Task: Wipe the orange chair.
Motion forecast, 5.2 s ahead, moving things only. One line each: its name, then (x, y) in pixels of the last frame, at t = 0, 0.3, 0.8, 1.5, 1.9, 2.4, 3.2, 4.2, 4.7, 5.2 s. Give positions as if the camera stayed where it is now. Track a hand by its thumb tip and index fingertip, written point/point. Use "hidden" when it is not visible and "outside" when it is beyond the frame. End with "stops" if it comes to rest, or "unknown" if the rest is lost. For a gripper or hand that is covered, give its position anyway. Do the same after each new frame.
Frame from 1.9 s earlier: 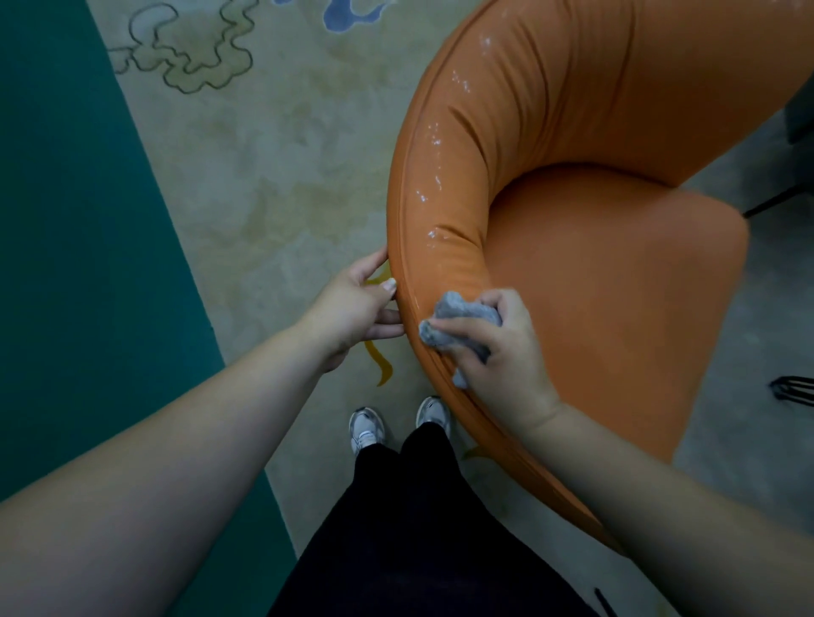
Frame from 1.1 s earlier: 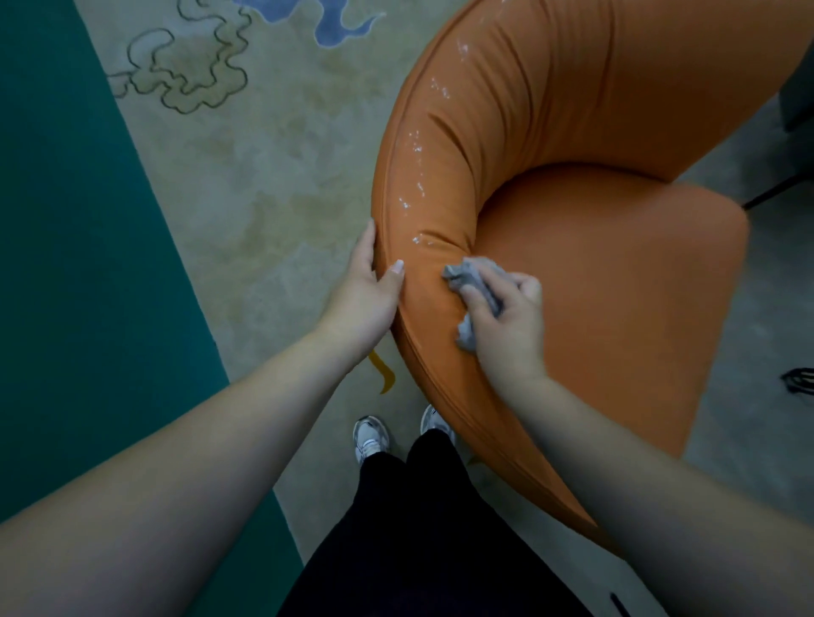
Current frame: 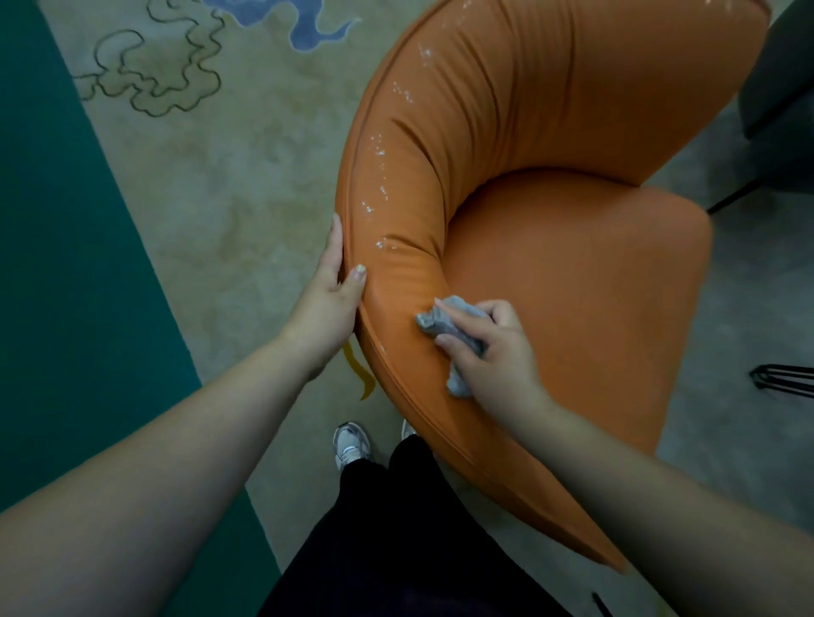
crumpled grey-blue cloth: (454, 331) (399, 317) (403, 323) (404, 256) (397, 228) (375, 193) (415, 60) (464, 17) (521, 2) outside
left hand: (362, 263)/(333, 214) (358, 290)/(331, 237) (347, 287)/(335, 242) (340, 231)/(334, 196) (337, 186)/(335, 155) (334, 159)/(350, 127) (358, 106)/(372, 74) (422, 13)/outside outside outside
right hand: (439, 337)/(437, 297) (382, 342)/(375, 315) (386, 341)/(387, 325) (387, 271)/(378, 241) (382, 244)/(372, 209) (359, 212)/(350, 183) (394, 58)/(403, 43) (446, 18)/outside outside outside

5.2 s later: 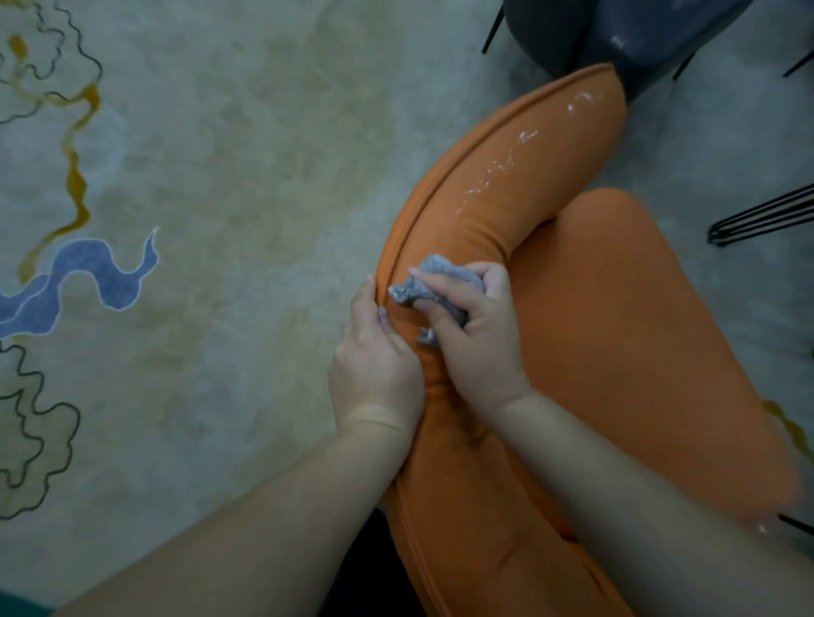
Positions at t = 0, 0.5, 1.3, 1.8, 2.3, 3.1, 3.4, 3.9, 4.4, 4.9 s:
crumpled grey-blue cloth: (434, 288) (429, 309) (455, 240) (470, 217) (487, 169) (494, 170) (518, 131) (480, 196) (542, 188) (619, 129)
left hand: (378, 311)/(367, 274) (375, 310)/(367, 274) (411, 301)/(377, 256) (413, 299)/(381, 253) (412, 298)/(381, 253) (411, 300)/(380, 255) (411, 297)/(380, 252) (409, 297)/(380, 252) (412, 258)/(384, 221) (533, 105)/(516, 85)
right hand: (416, 298)/(411, 264) (413, 320)/(405, 290) (436, 247)/(438, 211) (450, 226)/(452, 192) (475, 173)/(480, 150) (485, 174)/(495, 147) (508, 125)/(514, 113) (469, 205)/(477, 177) (531, 187)/(536, 173) (618, 115)/(630, 106)

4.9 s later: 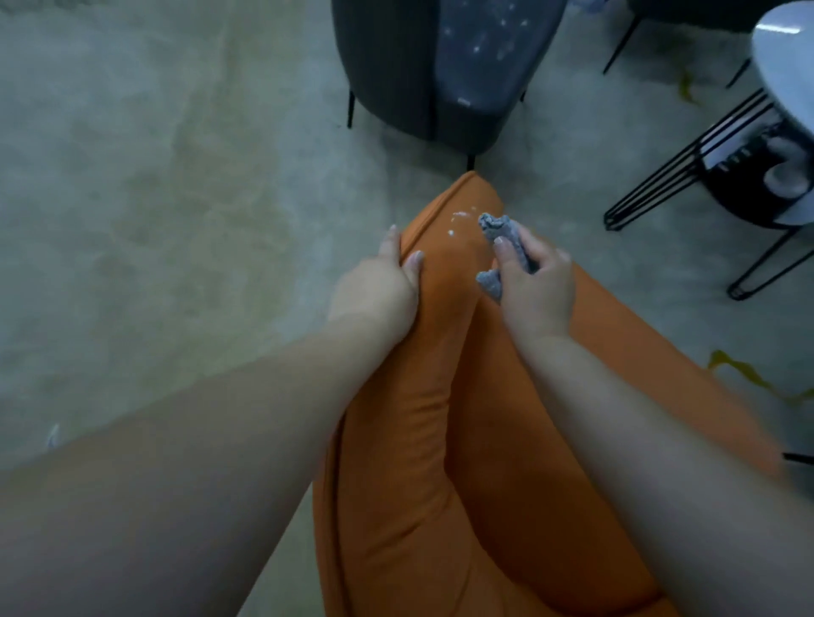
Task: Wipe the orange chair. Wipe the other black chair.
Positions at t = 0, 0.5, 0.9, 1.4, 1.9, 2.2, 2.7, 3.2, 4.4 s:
crumpled grey-blue cloth: (504, 246) (469, 205) (466, 202) (438, 256) (435, 268) (439, 247) (512, 340) (591, 402) (274, 214)
left hand: (414, 246)/(390, 223) (403, 257)/(389, 221) (407, 247)/(391, 219) (398, 249)/(393, 227) (399, 262)/(393, 233) (380, 248)/(387, 242) (415, 257)/(390, 248) (425, 313)/(407, 258) (132, 203)/(178, 157)
right hand: (499, 237)/(505, 219) (465, 205)/(474, 183) (465, 197)/(470, 175) (428, 257)/(431, 226) (425, 269)/(427, 238) (427, 260)/(424, 224) (505, 337)/(512, 304) (595, 399)/(590, 361) (260, 211)/(299, 177)

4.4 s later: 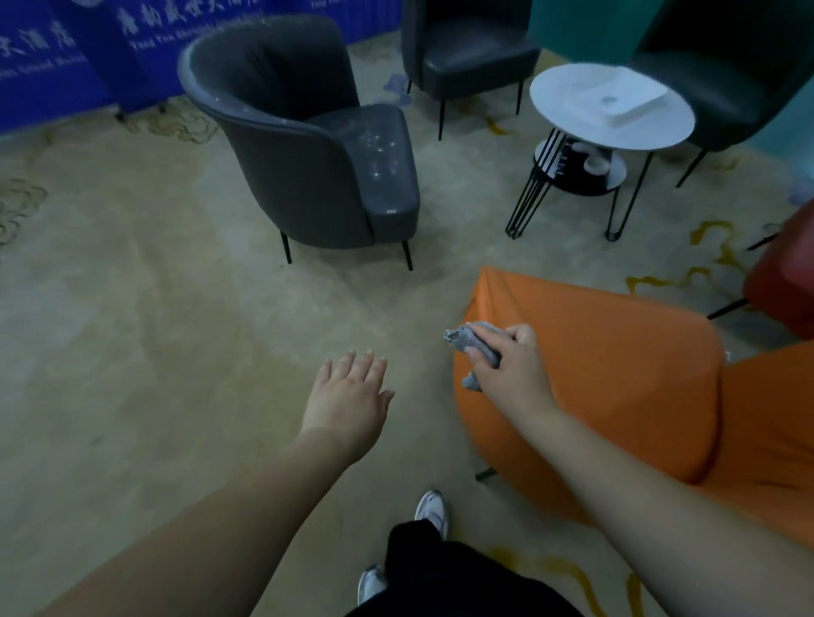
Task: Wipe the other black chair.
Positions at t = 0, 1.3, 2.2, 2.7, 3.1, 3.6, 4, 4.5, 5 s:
crumpled grey-blue cloth: (476, 347) (437, 160) (445, 62) (419, 35) (390, 30) (346, 47) (332, 84) (338, 164) (336, 177)
left hand: (391, 386)/(381, 350) (374, 155)/(377, 144) (384, 76)/(382, 72) (373, 63)/(363, 61) (368, 64)/(353, 68) (350, 89)/(333, 96) (359, 121)/(343, 127) (369, 177)/(357, 185) (375, 184)/(365, 192)
right hand: (471, 350)/(473, 324) (438, 161)/(441, 147) (445, 61)/(446, 52) (419, 35)/(413, 28) (392, 29)/(382, 26) (348, 47)/(336, 45) (335, 83)/(326, 85) (338, 162)/(332, 167) (338, 178)/(331, 182)

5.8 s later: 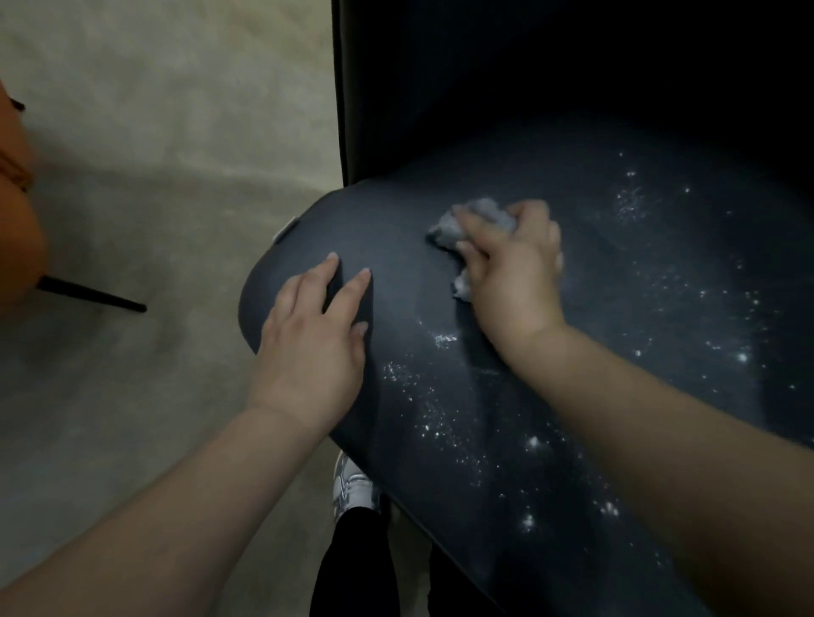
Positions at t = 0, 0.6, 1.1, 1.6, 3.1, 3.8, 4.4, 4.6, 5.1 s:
crumpled grey-blue cloth: (471, 234) (457, 330) (454, 331) (474, 321) (596, 343) (456, 404) (497, 435) (521, 414) (625, 501)
left hand: (356, 327)/(357, 273) (346, 335)/(357, 274) (338, 345)/(347, 283) (362, 360)/(368, 298) (462, 325)/(463, 265) (376, 397)/(387, 333) (358, 419)/(371, 353) (383, 431)/(399, 366) (429, 450)/(450, 392)
right hand: (461, 237)/(458, 208) (458, 349)/(432, 316) (457, 340)/(432, 310) (467, 336)/(453, 301) (576, 354)/(573, 323) (449, 416)/(435, 384) (482, 442)/(477, 407) (514, 421)/(512, 388) (602, 503)/(615, 465)

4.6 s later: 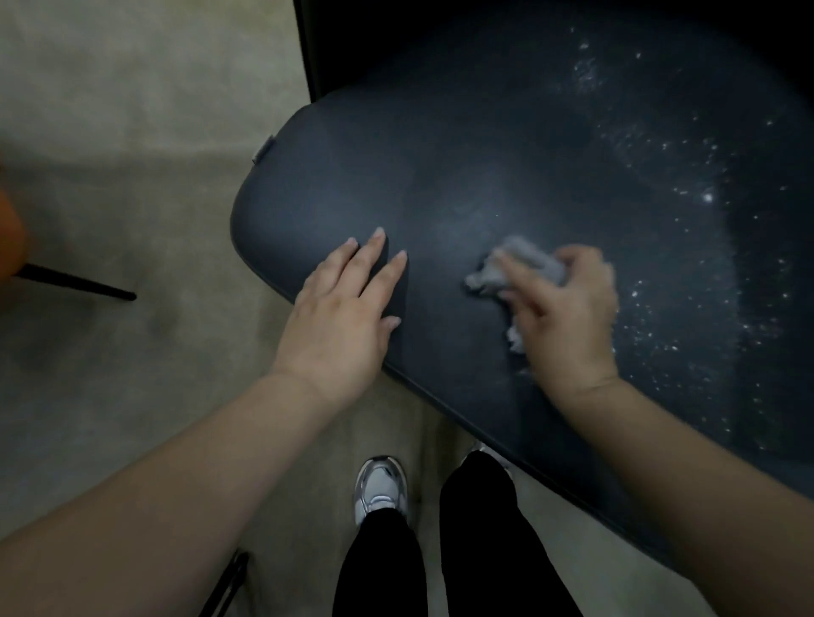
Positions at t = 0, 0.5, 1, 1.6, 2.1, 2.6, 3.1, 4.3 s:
crumpled grey-blue cloth: (514, 277) (620, 337) (551, 366) (481, 368) (623, 363) (710, 413) (780, 381) (645, 248)
left hand: (388, 319)/(394, 253) (434, 329)/(445, 270) (433, 327)/(447, 267) (425, 330)/(438, 272) (497, 330)/(514, 271) (551, 357)/(571, 301) (552, 344)/(570, 293) (534, 270)/(540, 222)
right hand: (509, 287)/(501, 253) (599, 346)/(605, 305) (530, 375)/(539, 333) (476, 385)/(470, 350) (603, 374)/(618, 333) (680, 416)/(716, 379) (777, 377)/(797, 374) (635, 262)/(641, 218)

